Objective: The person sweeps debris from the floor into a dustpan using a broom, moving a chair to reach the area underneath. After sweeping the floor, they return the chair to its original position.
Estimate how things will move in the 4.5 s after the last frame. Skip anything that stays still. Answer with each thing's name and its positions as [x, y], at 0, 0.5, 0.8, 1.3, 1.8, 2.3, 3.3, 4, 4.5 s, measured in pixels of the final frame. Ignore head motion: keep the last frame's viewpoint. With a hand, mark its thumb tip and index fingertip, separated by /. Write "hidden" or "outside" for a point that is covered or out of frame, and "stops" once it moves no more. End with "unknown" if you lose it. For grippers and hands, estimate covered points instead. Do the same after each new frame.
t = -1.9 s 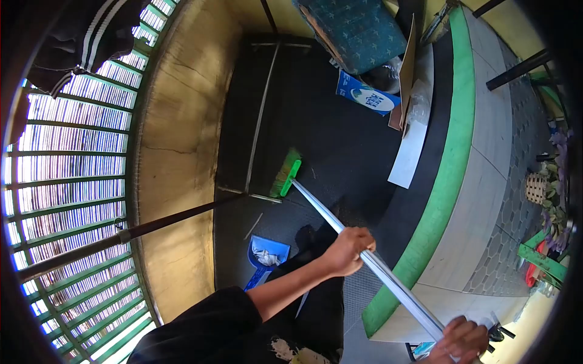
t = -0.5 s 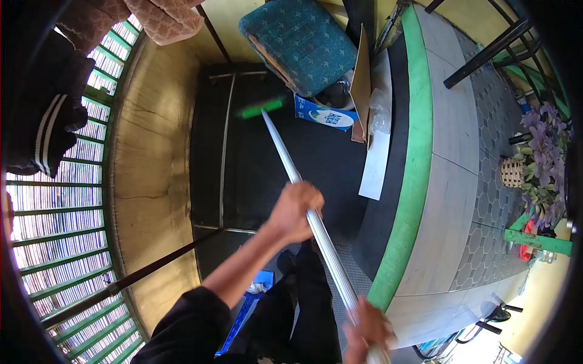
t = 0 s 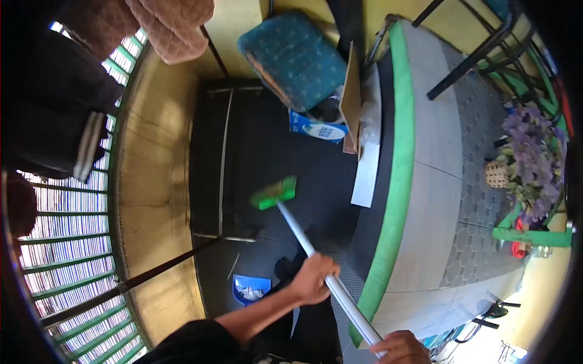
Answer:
green broom with silver handle: [314, 258] [334, 223] [328, 278] [358, 269] [352, 361] outside outside outside [219, 362]
left hand: [334, 281]/[333, 277] [342, 243]/[342, 237] [331, 278]/[328, 278] [354, 257]/[353, 257] [362, 338]/[358, 338] [368, 333]/[370, 330] [352, 358]/[343, 362] [278, 339]/[279, 345] [252, 309]/[251, 312]
right hand: outside [341, 348]/[346, 350] outside outside unknown

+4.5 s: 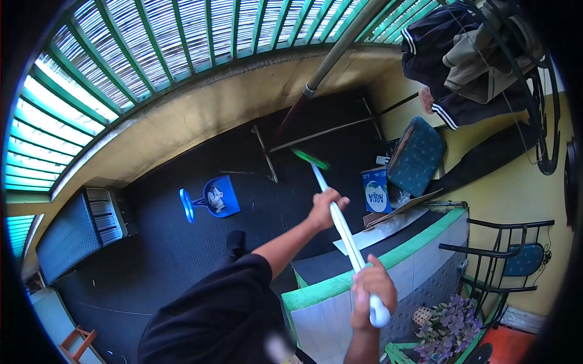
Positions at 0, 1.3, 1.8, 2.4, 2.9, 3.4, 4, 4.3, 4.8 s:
green broom with silver handle: [330, 198] [293, 316] [213, 196] [204, 149] [208, 160] [232, 201] [230, 224] [231, 231] [283, 280]
left hand: [347, 203]/[337, 204] [315, 297]/[303, 296] [275, 196]/[262, 198] [237, 162]/[231, 164] [238, 176]/[230, 178] [251, 216]/[243, 216] [245, 239]/[242, 235] [244, 244]/[244, 241] [292, 291]/[287, 285]
right hand: [360, 291]/[365, 287] outside outside [190, 248]/[183, 243] [207, 271]/[204, 270] [233, 340]/[235, 343] [215, 362]/[216, 362] [223, 340]/[220, 341] outside

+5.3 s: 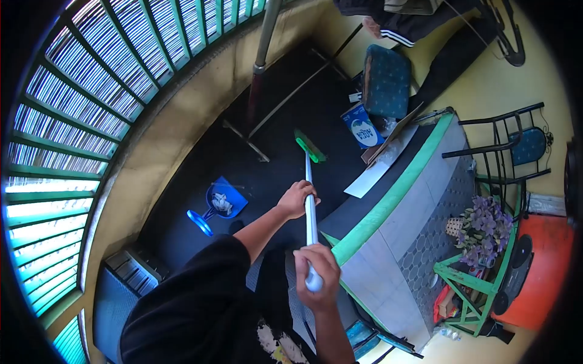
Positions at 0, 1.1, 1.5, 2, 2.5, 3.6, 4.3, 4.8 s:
green broom with silver handle: [310, 193] [293, 254] [305, 235] [302, 207] [269, 184] [220, 207] [268, 266] [251, 282]
blue long-handled dustpan: [223, 201] [223, 201] [221, 199] [215, 214] [215, 225] [214, 246] [213, 247] [210, 252]
left hand: [318, 200]/[314, 196] [197, 228]/[171, 216] [204, 217]/[194, 212] [204, 232]/[194, 229] [197, 259]/[189, 257] [198, 284]/[191, 283] [198, 289]/[188, 287] [197, 293]/[184, 291]
right hand: [300, 259]/[301, 256] [315, 292]/[320, 276] [325, 252]/[329, 243] [312, 210]/[312, 206] [285, 184]/[277, 176] [234, 210]/[227, 200] [284, 273]/[281, 262] [256, 285]/[265, 281]

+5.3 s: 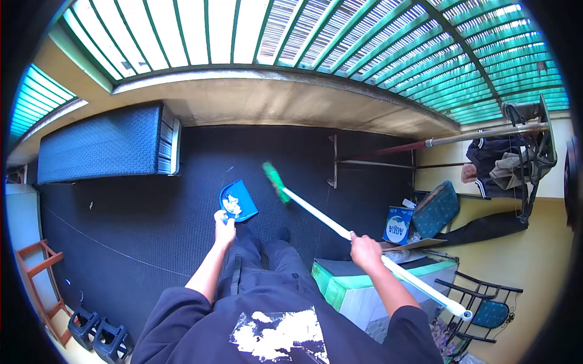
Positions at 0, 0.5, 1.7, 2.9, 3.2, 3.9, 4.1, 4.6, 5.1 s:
green broom with silver handle: [348, 235] [318, 197] [341, 180] [272, 143] [229, 118] [207, 140] [204, 161] [237, 140] [199, 121]
blue long-handled dustpan: [236, 203] [225, 205] [242, 191] [216, 224] [203, 243] [193, 269] [192, 268] [190, 265] [182, 253]
left hand: [232, 221]/[225, 213] [215, 219]/[208, 216] [223, 221]/[214, 218] [215, 255]/[211, 257] [211, 269]/[209, 270] [210, 283]/[208, 285] [212, 286]/[210, 288] [207, 285]/[205, 286] [201, 277]/[200, 278]
right hand: [357, 243]/[354, 235] [319, 199]/[322, 199] [345, 184]/[345, 182] [276, 146]/[276, 145] [232, 122]/[236, 121] [210, 146]/[214, 141] [206, 165]/[209, 161] [239, 147]/[244, 140] [197, 123]/[200, 119]

